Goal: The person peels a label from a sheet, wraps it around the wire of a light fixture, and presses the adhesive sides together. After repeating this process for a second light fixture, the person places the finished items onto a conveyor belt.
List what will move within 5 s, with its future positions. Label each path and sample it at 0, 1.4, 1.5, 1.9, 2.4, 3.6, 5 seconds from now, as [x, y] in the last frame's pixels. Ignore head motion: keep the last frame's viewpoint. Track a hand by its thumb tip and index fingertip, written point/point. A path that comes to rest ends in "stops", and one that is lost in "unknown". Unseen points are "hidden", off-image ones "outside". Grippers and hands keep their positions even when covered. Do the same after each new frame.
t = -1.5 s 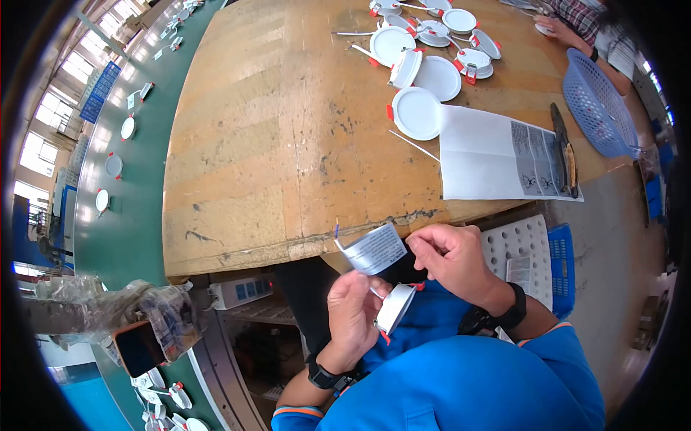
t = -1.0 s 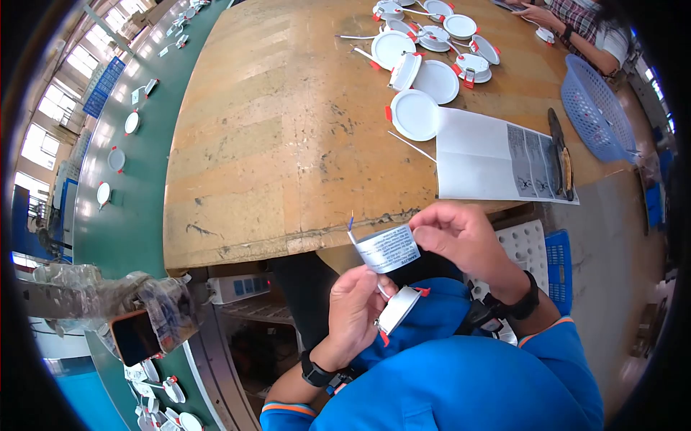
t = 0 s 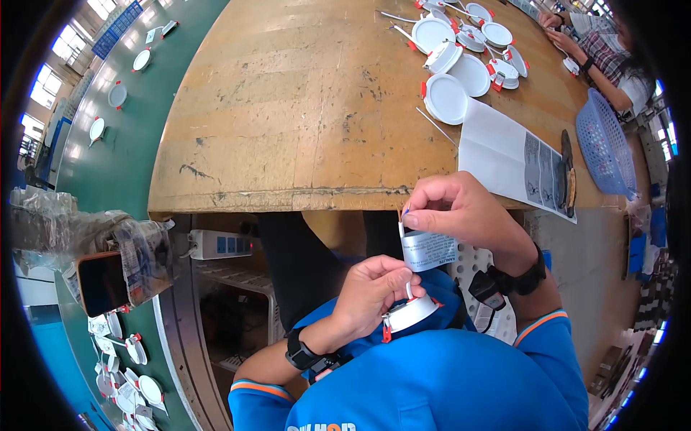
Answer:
white round light fixture with red clips and labeled wire: [410, 315] [382, 242] [398, 240] [312, 138] [344, 128] [344, 136] [335, 142]
left hand: [404, 268]/[407, 269] [351, 258]/[362, 243] [361, 250]/[376, 235] [364, 178]/[377, 168] [354, 239]/[369, 241] [312, 228]/[297, 221] [295, 233]/[279, 227]
right hand: [409, 223]/[408, 223] [449, 269]/[454, 242] [458, 244]/[457, 241] [443, 215]/[429, 228] [377, 246]/[378, 263] [355, 185]/[346, 176] [341, 200]/[325, 190]

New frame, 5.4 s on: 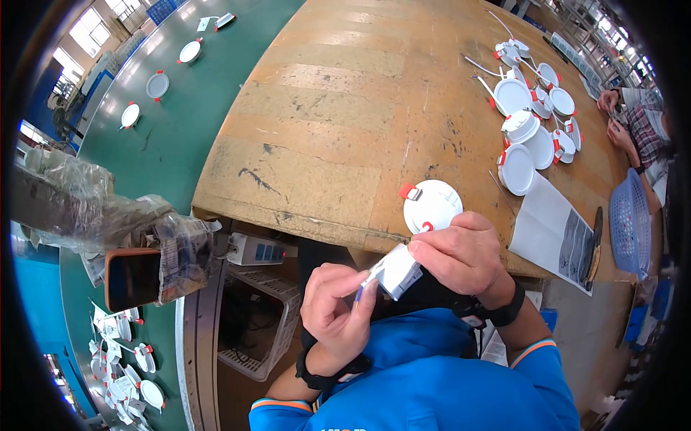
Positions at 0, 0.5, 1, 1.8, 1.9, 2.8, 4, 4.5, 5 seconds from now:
white round light fixture with red clips and labeled wire: [433, 206] [432, 205] [434, 208] [439, 211] [441, 212] [448, 235] [440, 303] [440, 293] [441, 295]
left hand: [375, 280]/[363, 274] [375, 279]/[364, 268] [378, 280]/[371, 267] [378, 280]/[375, 270] [379, 280]/[377, 272] [355, 261]/[359, 242] [412, 246]/[423, 222] [393, 230]/[408, 212] [421, 237]/[423, 196]
right hand: [424, 256]/[417, 248] [426, 252]/[418, 246] [437, 250]/[429, 241] [410, 285]/[398, 289] [411, 286]/[402, 291] [437, 316]/[431, 312] [434, 286]/[433, 274] [435, 271]/[435, 259] [436, 275]/[435, 265]

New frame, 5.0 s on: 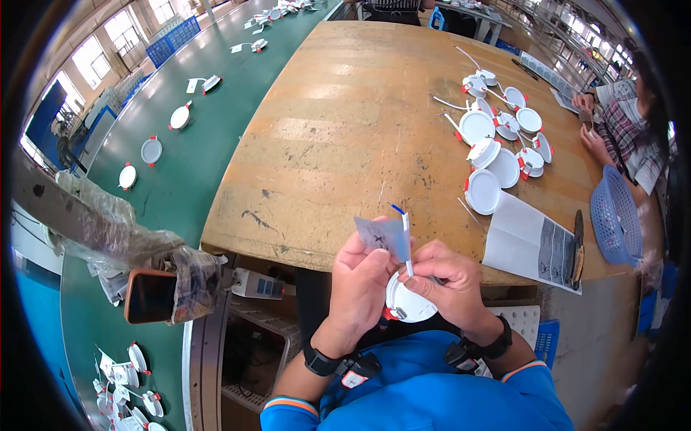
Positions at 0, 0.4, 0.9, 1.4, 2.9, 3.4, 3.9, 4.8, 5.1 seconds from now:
white round light fixture with red clips and labeled wire: [410, 298] [413, 299] [416, 296] [444, 269] [437, 285] [448, 281] [452, 294] [445, 280] [453, 290]
left hand: [385, 250]/[387, 220] [390, 250]/[401, 234] [386, 238]/[400, 236] [434, 227]/[442, 219] [447, 246]/[454, 242] [441, 236]/[452, 224] [465, 259]/[467, 254] [448, 231]/[455, 227] [458, 261]/[466, 254]
right hand: [406, 284]/[404, 276] [409, 284]/[408, 277] [409, 280]/[411, 272] [471, 235]/[478, 213] [463, 233]/[473, 235] [475, 231]/[484, 234] [480, 247]/[487, 252] [479, 235]/[488, 242] [486, 237]/[492, 244]

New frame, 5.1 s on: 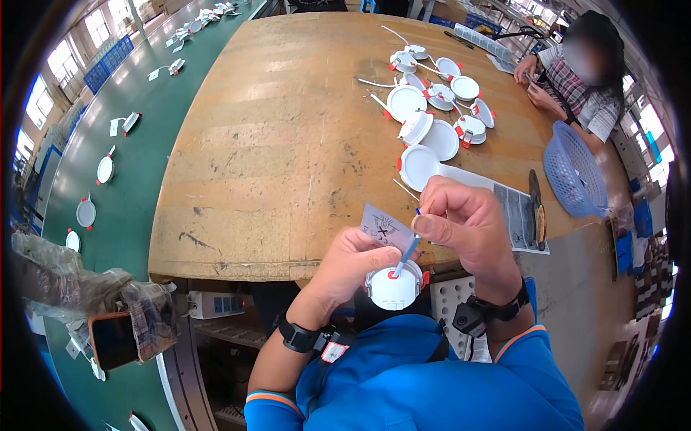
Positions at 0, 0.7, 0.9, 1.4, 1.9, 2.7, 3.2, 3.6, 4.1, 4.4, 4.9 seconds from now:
white round light fixture with red clips and labeled wire: [394, 284] [396, 312] [402, 320] [397, 273] [401, 254] [399, 263] [402, 270] [399, 272] [405, 276] [402, 287] [416, 289]
left hand: [396, 250]/[406, 240] [403, 265]/[410, 269] [393, 259]/[407, 270] [355, 226]/[369, 224] [362, 209]/[371, 206] [390, 218]/[387, 213] [404, 229]/[403, 229] [403, 232]/[404, 229] [407, 238]/[412, 230] [403, 237]/[408, 240] [399, 238]/[413, 238]
right hand: [416, 224]/[428, 229] [433, 253]/[437, 251] [429, 225]/[420, 228] [393, 255]/[393, 238] [389, 229]/[390, 222] [416, 214]/[419, 201] [412, 218]/[417, 222] [417, 219]/[423, 224] [425, 210]/[427, 219] [421, 208]/[426, 220] [440, 197]/[443, 213]

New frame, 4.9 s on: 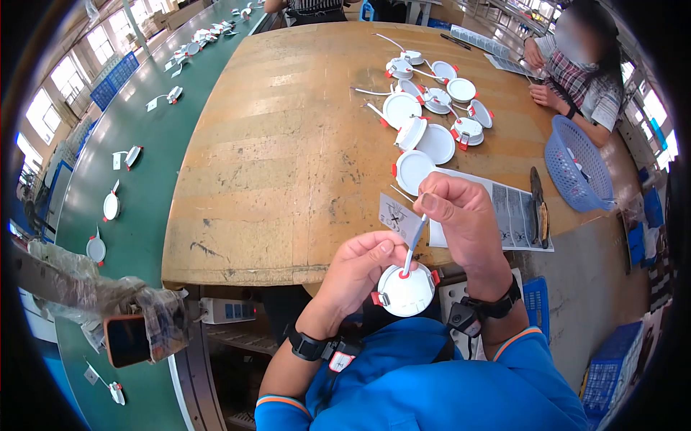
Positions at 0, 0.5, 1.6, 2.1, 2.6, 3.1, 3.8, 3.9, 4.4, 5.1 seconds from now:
white round light fixture with red clips and labeled wire: [406, 290] [408, 297] [405, 307] [342, 316] [219, 408] [141, 391] [139, 391] [139, 391] [146, 380] [247, 400]
left hand: [389, 241]/[404, 241] [403, 253]/[409, 257] [405, 287]/[407, 271] [331, 298]/[316, 272] [207, 404]/[197, 405] [124, 388]/[126, 395] [150, 406]/[145, 409] [150, 406]/[146, 408] [120, 385]/[123, 379] [213, 400]/[209, 392]
right hand: [421, 200]/[426, 216] [427, 216]/[426, 224] [430, 214]/[421, 222] [410, 212]/[394, 196] [404, 203]/[393, 191] [376, 203]/[364, 190] [361, 202]/[352, 191] [366, 199]/[357, 189] [349, 225]/[341, 218] [232, 397]/[224, 376]

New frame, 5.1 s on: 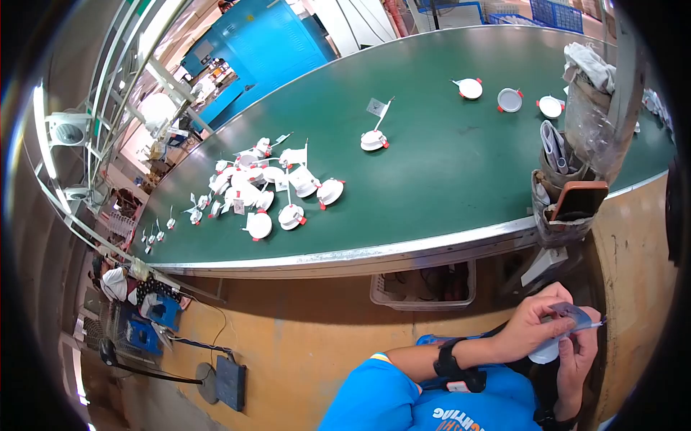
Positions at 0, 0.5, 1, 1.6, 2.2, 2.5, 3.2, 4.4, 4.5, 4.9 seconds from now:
white round light fixture with red clips and labeled wire: [545, 348] [551, 386] [583, 360] [578, 347] [474, 235] [399, 176] hidden hidden hidden hidden
left hand: [567, 326]/[573, 321] [579, 372]/[589, 361] [599, 329]/[598, 328] [593, 323]/[597, 316] [453, 196]/[454, 198] [375, 144]/[374, 142] [605, 333]/[601, 333] unknown
right hand: [562, 341]/[565, 322] [569, 373]/[571, 358] [588, 345]/[593, 338] [583, 335]/[585, 331] [586, 335]/[584, 335] [584, 331]/[582, 333] [604, 391]/[607, 387] unknown

